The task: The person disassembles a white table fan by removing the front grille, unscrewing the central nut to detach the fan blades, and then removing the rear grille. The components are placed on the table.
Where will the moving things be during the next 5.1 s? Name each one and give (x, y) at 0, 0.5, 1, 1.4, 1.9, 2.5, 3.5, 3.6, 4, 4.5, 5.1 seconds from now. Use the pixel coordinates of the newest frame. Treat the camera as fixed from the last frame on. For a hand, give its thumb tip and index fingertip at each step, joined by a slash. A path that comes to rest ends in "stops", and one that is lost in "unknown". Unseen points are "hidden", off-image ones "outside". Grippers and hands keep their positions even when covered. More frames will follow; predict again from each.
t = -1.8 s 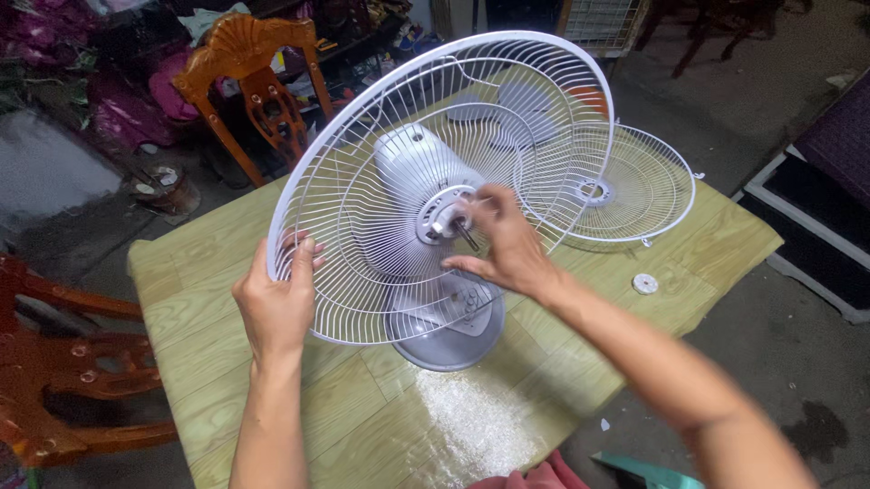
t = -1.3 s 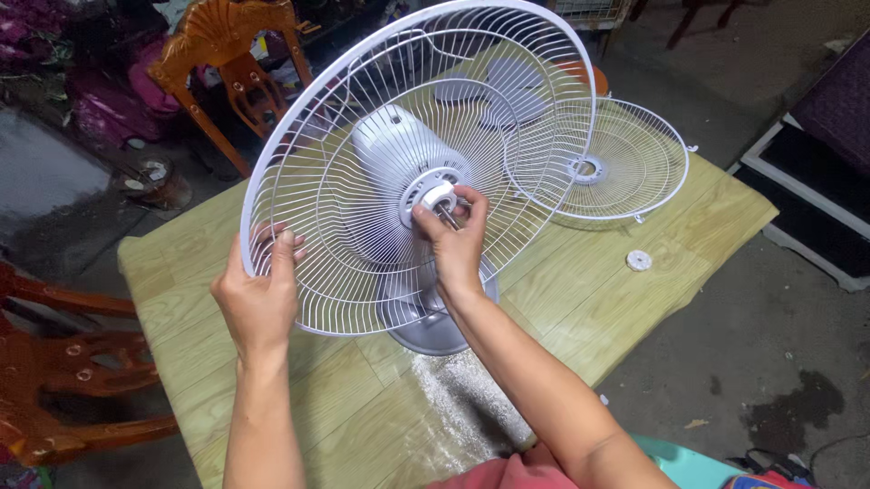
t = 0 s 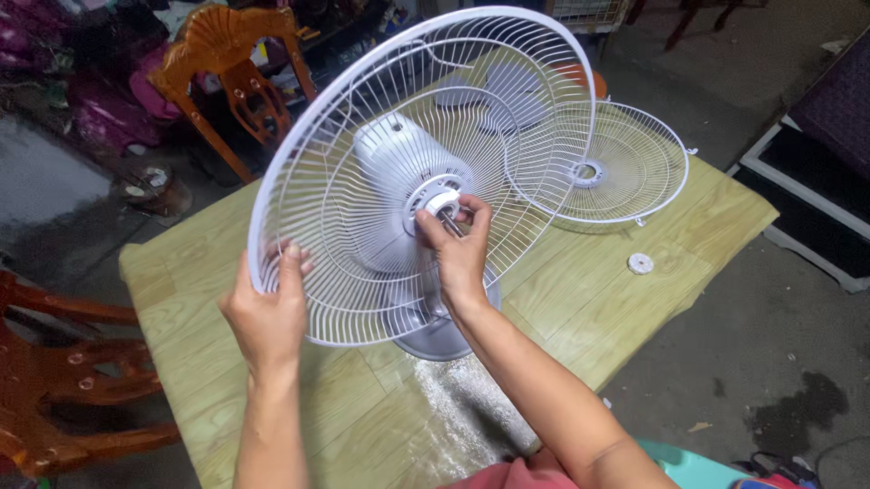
right hand: (422, 212)/(459, 194) (419, 228)/(442, 194) (435, 252)/(446, 198) (430, 211)/(459, 199) (423, 227)/(445, 195) (465, 209)/(466, 210) (446, 239)/(432, 214) (436, 244)/(433, 213) (492, 207)/(446, 231) (442, 216)/(462, 205) (431, 226)/(455, 195)

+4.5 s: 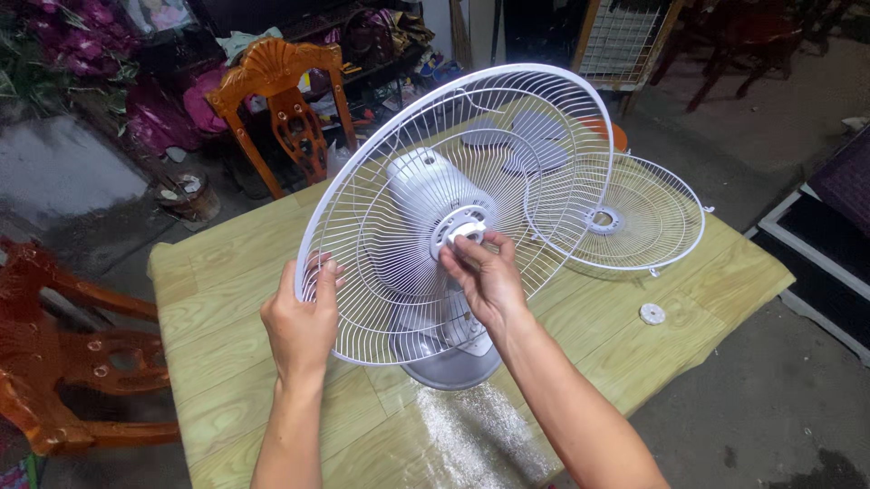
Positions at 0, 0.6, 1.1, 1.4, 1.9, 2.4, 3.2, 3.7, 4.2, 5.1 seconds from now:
right hand: (463, 241)/(482, 233) (452, 250)/(477, 222) (463, 266)/(460, 237) (460, 235)/(484, 229) (452, 256)/(454, 232) (470, 226)/(482, 233) (474, 225)/(494, 219) (448, 241)/(478, 221) (477, 216)/(463, 233) (453, 222)/(480, 222)

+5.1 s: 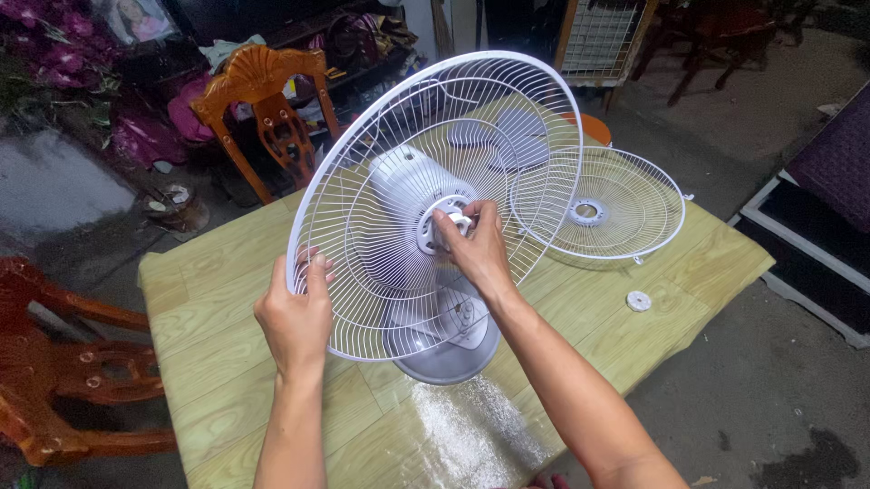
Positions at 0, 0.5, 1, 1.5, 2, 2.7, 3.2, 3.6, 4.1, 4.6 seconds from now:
right hand: (439, 217)/(466, 216) (420, 245)/(465, 206) (443, 249)/(427, 228) (432, 234)/(464, 210) (442, 230)/(477, 208) (425, 248)/(472, 205) (439, 253)/(439, 226) (444, 228)/(475, 221) (425, 244)/(470, 210) (429, 248)/(456, 224)

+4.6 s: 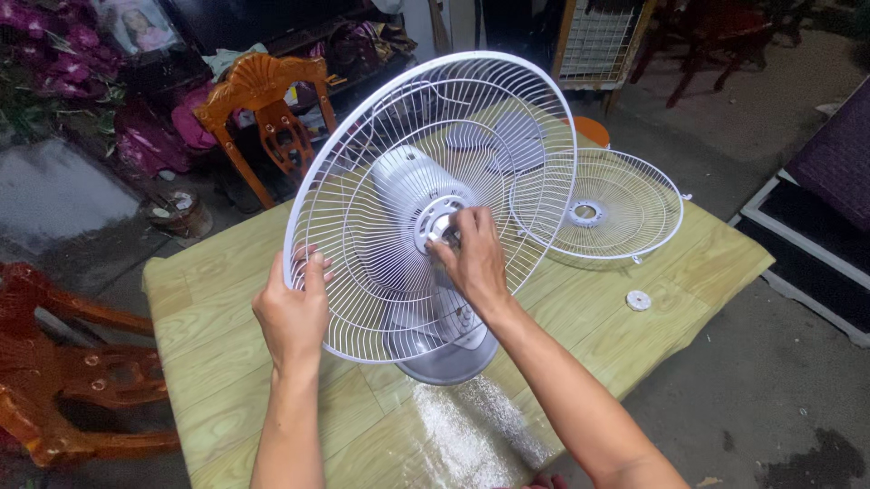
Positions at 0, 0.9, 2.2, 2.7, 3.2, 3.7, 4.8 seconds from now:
white plastic ring lock nut: (443, 227) (449, 224) (450, 226) (443, 225) (451, 222) (457, 235) (482, 243)
right hand: (428, 244)/(455, 220) (438, 227)/(483, 205) (428, 237)/(471, 214) (438, 247)/(452, 218) (439, 223)/(465, 218) (430, 244)/(476, 206) (458, 246)/(492, 222)

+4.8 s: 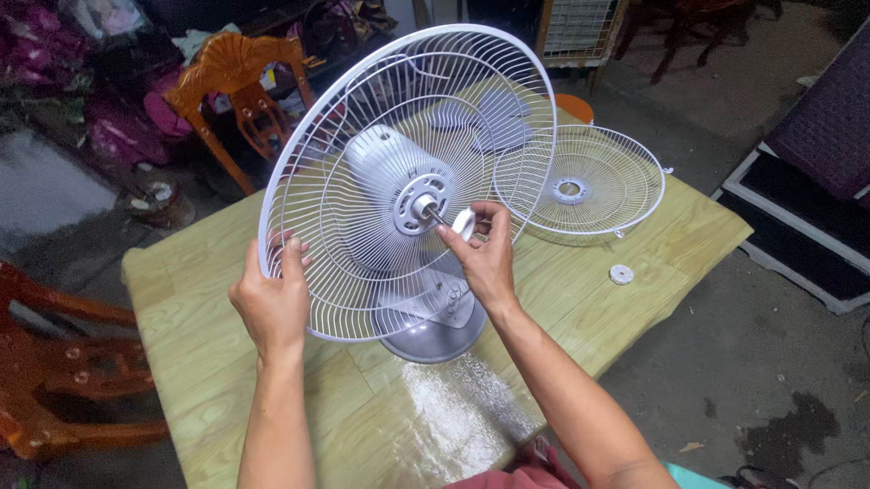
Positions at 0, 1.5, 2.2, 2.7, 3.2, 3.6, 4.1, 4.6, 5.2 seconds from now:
white wire rear fan grille: (409, 187) (413, 188) (452, 174) (452, 172) (465, 185) (462, 218) (356, 333) (282, 425) (303, 432)
white plastic ring lock nut: (464, 225) (551, 276) stops
left hand: (293, 241)/(288, 235) (310, 261)/(291, 263) (312, 265)/(287, 271) (311, 269)/(282, 284) (316, 292)/(282, 306) (304, 342)/(273, 365) outside outside outside
right hand: (440, 229)/(474, 205) (546, 271)/(545, 260) (518, 189)/(527, 156) (524, 179)/(523, 168) (542, 183)/(541, 174) (554, 205)/(552, 192) (472, 248)/(464, 237) (381, 317)/(378, 297) (383, 355)/(381, 338)

